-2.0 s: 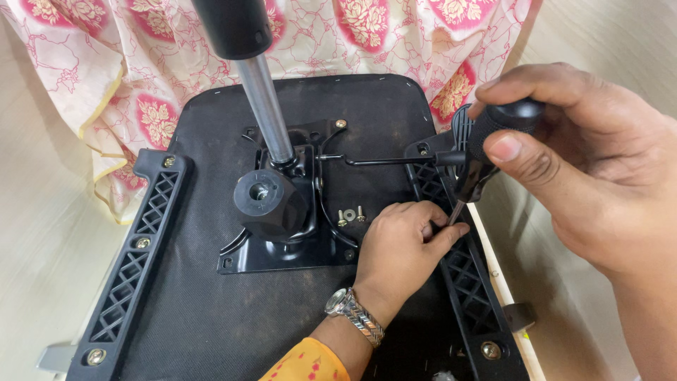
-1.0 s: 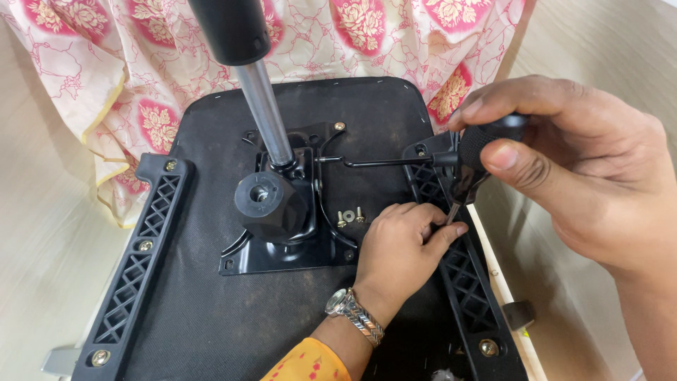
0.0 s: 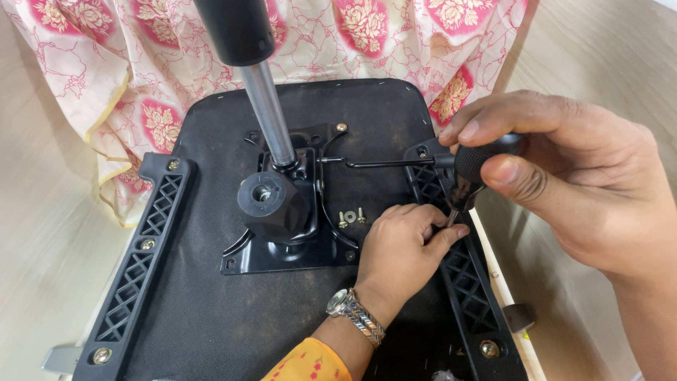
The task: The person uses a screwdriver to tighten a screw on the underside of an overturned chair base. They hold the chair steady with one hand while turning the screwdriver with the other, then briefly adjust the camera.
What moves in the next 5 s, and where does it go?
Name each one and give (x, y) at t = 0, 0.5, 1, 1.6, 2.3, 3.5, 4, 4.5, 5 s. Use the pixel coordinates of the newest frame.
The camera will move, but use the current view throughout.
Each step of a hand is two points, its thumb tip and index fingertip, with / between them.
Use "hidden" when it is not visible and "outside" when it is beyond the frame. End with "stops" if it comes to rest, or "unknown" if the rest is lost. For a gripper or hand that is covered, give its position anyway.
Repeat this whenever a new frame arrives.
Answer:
black-handled screwdriver: (470, 176) (470, 177) (474, 173) (476, 161) (471, 168) (464, 170) (470, 164) (464, 171) (479, 153)
right hand: (490, 173)/(477, 140) (494, 170)/(477, 141) (506, 159)/(483, 136) (469, 164)/(477, 109) (475, 171)/(470, 130) (467, 179)/(459, 126) (482, 153)/(471, 105) (479, 166)/(463, 132) (491, 139)/(503, 70)

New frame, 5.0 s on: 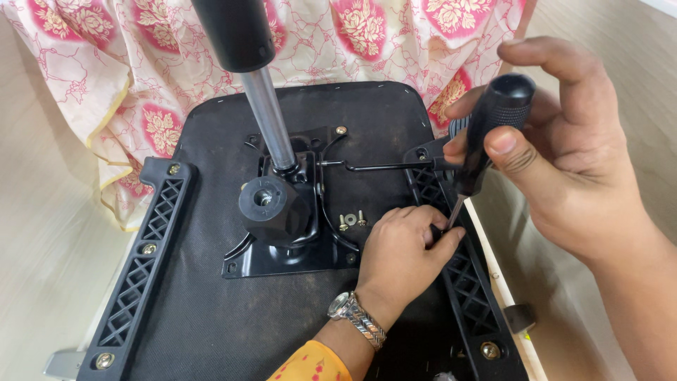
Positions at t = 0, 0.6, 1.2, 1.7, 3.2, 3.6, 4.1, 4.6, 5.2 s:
right hand: (490, 140)/(501, 73) (464, 150)/(490, 76) (464, 165)/(466, 91) (474, 148)/(486, 78) (476, 150)/(494, 83) (478, 150)/(488, 87) (483, 160)/(477, 103) (475, 160)/(487, 88) (467, 172)/(469, 101)

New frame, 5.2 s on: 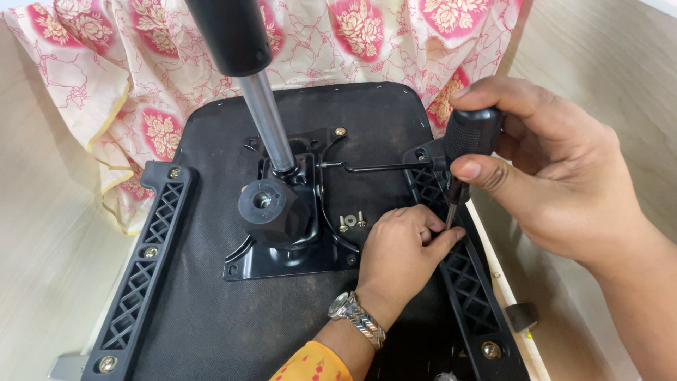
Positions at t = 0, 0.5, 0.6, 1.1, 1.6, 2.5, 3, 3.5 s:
black-handled screwdriver: (462, 165) (464, 161) (462, 158) (508, 129) (452, 156) (347, 155) (331, 163) (331, 163)
left hand: (461, 235)/(433, 238) (460, 234)/(441, 229) (459, 233)/(441, 228) (450, 223)/(425, 201) (395, 205)/(389, 202) (348, 215)/(366, 204) unknown
right hand: (461, 172)/(462, 102) (464, 158)/(467, 83) (469, 161)/(482, 74) (517, 115)/(578, 62) (457, 145)/(518, 143) (372, 163)/(380, 142) (379, 171)/(380, 152) (387, 156)/(394, 129)

